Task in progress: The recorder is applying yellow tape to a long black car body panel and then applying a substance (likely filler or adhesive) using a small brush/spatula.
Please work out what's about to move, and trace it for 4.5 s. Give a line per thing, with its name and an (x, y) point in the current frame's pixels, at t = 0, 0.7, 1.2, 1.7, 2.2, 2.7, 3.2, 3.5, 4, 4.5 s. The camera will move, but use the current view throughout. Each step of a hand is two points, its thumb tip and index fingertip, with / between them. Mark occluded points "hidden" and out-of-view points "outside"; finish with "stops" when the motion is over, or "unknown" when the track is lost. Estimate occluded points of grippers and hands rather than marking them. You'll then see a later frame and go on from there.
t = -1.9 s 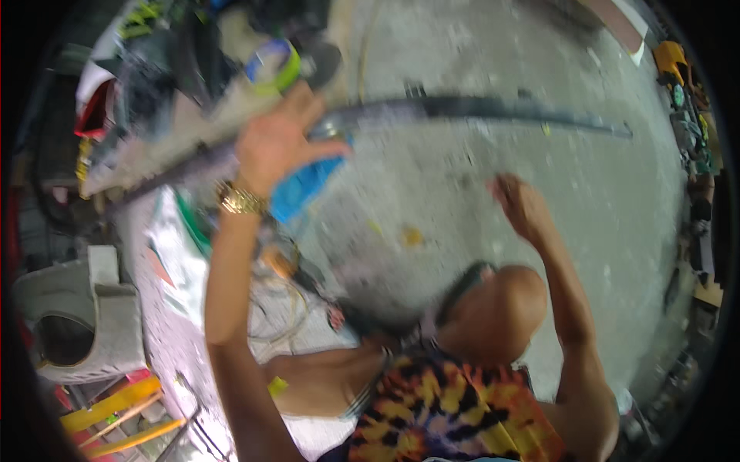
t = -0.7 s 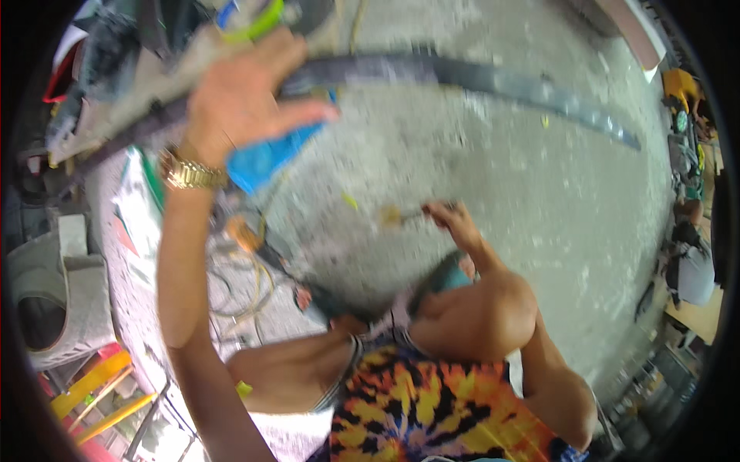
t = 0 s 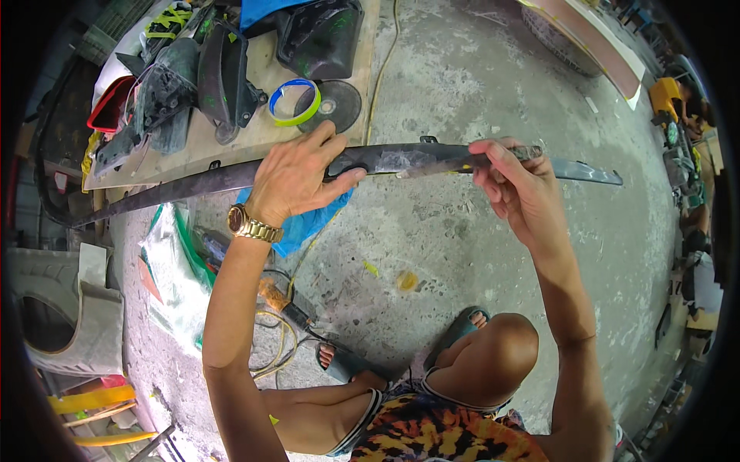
long black car body panel: (384, 159) (374, 160) (370, 159) (369, 160) (366, 160) (366, 159) (370, 160) (375, 159) stops
thin metal spatula: (468, 162) (436, 153) (432, 153) (430, 155) (423, 155) (428, 154) (434, 148) (453, 150) (468, 153) (490, 161)
left hand: (358, 175)/(340, 145) (352, 171)/(339, 148) (351, 176)/(337, 144) (360, 200)/(339, 144) (360, 200)/(340, 147) (361, 192)/(342, 143) (363, 193)/(342, 144) (368, 194)/(340, 143) (363, 181)/(338, 143) (350, 183)/(338, 146)
right hand: (500, 145)/(475, 149) (454, 139)/(436, 143) (449, 140)/(434, 142) (446, 143)/(430, 146) (431, 149)/(417, 149) (436, 148)/(425, 147) (440, 143)/(429, 143) (459, 145)/(446, 145) (478, 146)/(461, 146) (504, 155)/(488, 153)

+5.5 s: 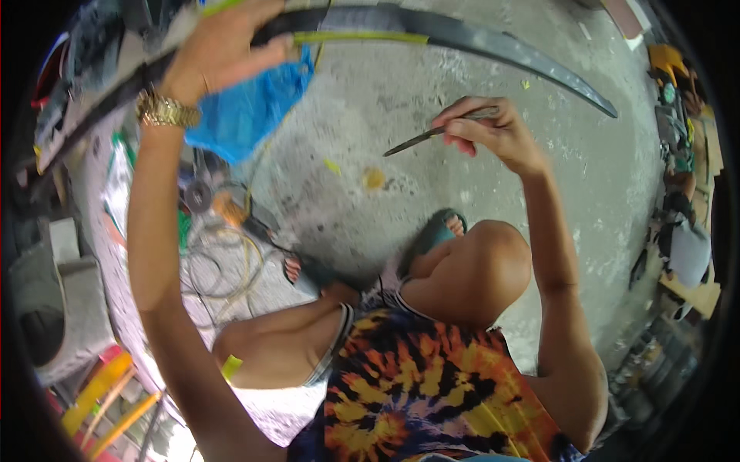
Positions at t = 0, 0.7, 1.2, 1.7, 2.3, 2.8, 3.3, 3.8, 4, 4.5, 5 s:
long black car body panel: (347, 21) (331, 38) (336, 23) (359, 40) (343, 52) (337, 49) stops
thin metal spatula: (437, 131) (396, 176) (396, 168) (391, 174) (410, 179) (484, 90) (456, 34) (439, 30) (447, 28) (442, 71) (441, 48)
left hand: (275, 46)/(275, 5) (288, 50)/(282, 30) (273, 36)/(271, 3) (302, 68)/(280, 18) (293, 83)/(287, 31) (290, 77)/(278, 32) (290, 76)/(286, 31) (293, 77)/(283, 29) (293, 78)/(283, 30) (295, 77)/(286, 28) (293, 74)/(289, 26)
right hand: (449, 123)/(438, 123) (401, 169)/(397, 172) (402, 163)/(399, 164) (393, 171)/(391, 170) (417, 171)/(414, 178) (525, 78)/(501, 78) (487, 18)/(466, 24) (461, 16)/(442, 21) (470, 17)/(452, 20) (470, 69)/(455, 64) (471, 45)/(451, 41)

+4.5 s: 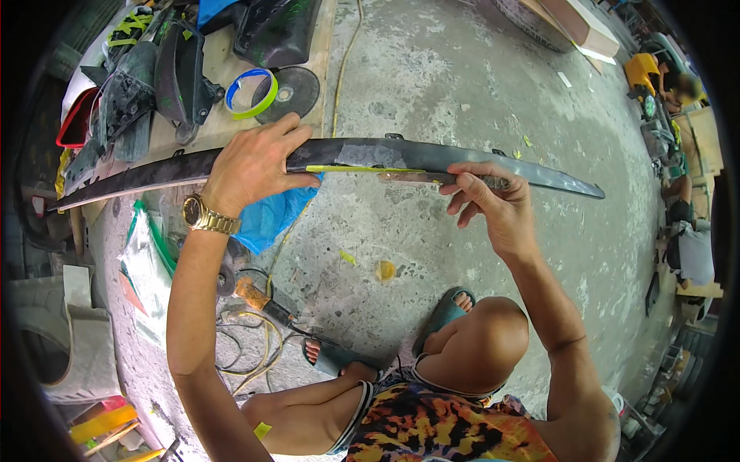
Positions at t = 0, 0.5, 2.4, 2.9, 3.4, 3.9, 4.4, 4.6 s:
long black car body panel: (349, 155) (347, 155) (349, 158) (366, 155) (346, 139) (349, 158) stops
thin metal spatula: (439, 178) (438, 159) (491, 198) (401, 261) (402, 262) (456, 244) (462, 149) (461, 152)
left hand: (312, 185)/(301, 137) (310, 183)/(304, 136) (310, 188)/(302, 139) (310, 181)/(296, 135) (288, 166)/(285, 111) (307, 184)/(302, 138) stops
right hand: (463, 175)/(450, 169) (462, 154)/(445, 150) (517, 189)/(501, 187) (406, 258)/(403, 257) (407, 256)/(404, 262) (484, 224)/(468, 233) (498, 130)/(474, 135) (488, 136)/(468, 142)

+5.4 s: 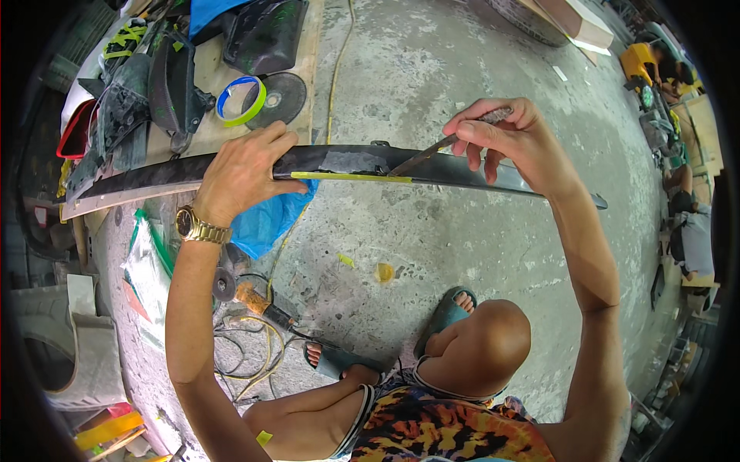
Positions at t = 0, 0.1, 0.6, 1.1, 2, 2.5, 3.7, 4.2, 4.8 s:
thin metal spatula: (449, 141) (444, 136) (464, 157) (457, 150) (449, 132) (449, 168) (433, 139) (408, 137) (405, 137)
right hand: (460, 125)/(448, 133) (452, 118)/(443, 127) (480, 140)/(468, 144) (474, 139)/(461, 138) (455, 123)/(448, 125) (463, 157)/(451, 155) (448, 119)/(435, 124) (421, 122)/(409, 126) (416, 121)/(405, 126)

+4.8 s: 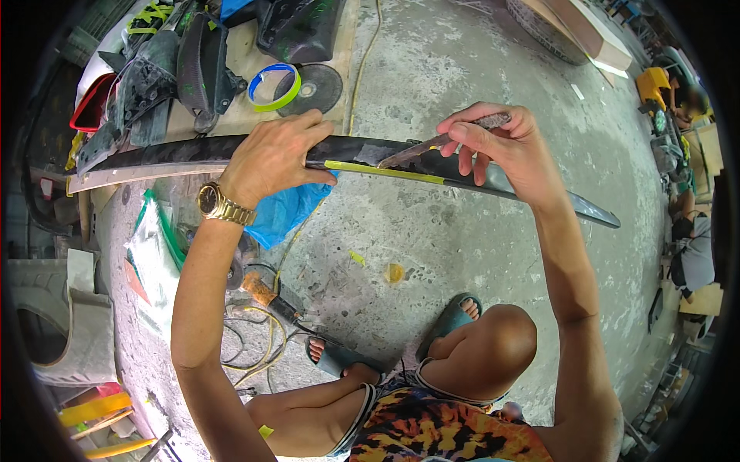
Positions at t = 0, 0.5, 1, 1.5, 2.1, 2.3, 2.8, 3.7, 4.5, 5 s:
long black car body panel: (364, 154) (364, 154) (366, 155) (364, 153) (366, 152) (368, 153) (368, 154) (371, 154) (349, 144) (315, 142)
thin metal spatula: (442, 140) (458, 138) (450, 128) (452, 162) (457, 144) (460, 145) (457, 140) (476, 127) (520, 132) (498, 122)
left hand: (327, 178)/(325, 133) (328, 177)/(326, 131) (327, 177)/(327, 131) (327, 178)/(324, 132) (328, 178)/(325, 134) (327, 178)/(324, 135) (326, 181)/(323, 133) (327, 179)/(327, 134) (321, 167)/(324, 118) (293, 174)/(300, 102)
right hand: (455, 126)/(441, 130) (473, 123)/(461, 128) (455, 114)/(448, 122) (462, 153)/(449, 151) (477, 129)/(464, 131) (479, 130)/(465, 133) (473, 127)/(459, 130) (515, 119)/(492, 115) (549, 146)/(540, 128) (517, 130)/(507, 117)

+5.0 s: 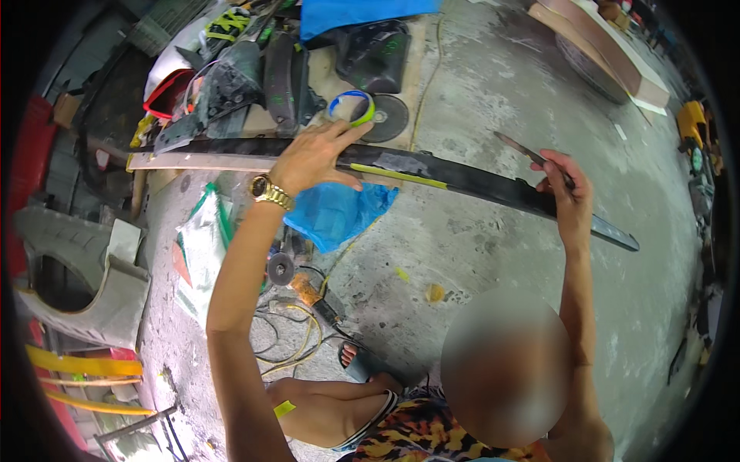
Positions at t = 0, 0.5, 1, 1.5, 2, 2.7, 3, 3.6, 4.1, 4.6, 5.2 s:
long black car body panel: (382, 162) (374, 163) (357, 167) (371, 157) (372, 152) (374, 148) (378, 146) (380, 148) (369, 149) stops
thin metal spatula: (534, 157) (538, 157) (509, 131) (517, 129) (521, 122) (523, 123) (528, 119) stops
yellow tape roll with blue core: (351, 110) (351, 110) (351, 110) (351, 110) (351, 110) (351, 110) (351, 110) (338, 81) (245, 177) (254, 171) (270, 172)
left hand: (359, 187)/(371, 126) (351, 185)/(353, 127) (347, 185)/(342, 139) (348, 181)/(347, 129) (344, 189)/(333, 126) (310, 166)/(297, 133) (309, 114)/(308, 103) (334, 104)/(335, 93) (246, 197)/(246, 188) (268, 189)/(262, 176) (283, 181)/(269, 162)
right hand: (549, 164)/(542, 152) (562, 177)/(553, 164) (532, 179)/(524, 161) (514, 199)/(519, 149) (520, 192)/(523, 142) (520, 191)/(520, 138) (524, 190)/(525, 136) stops

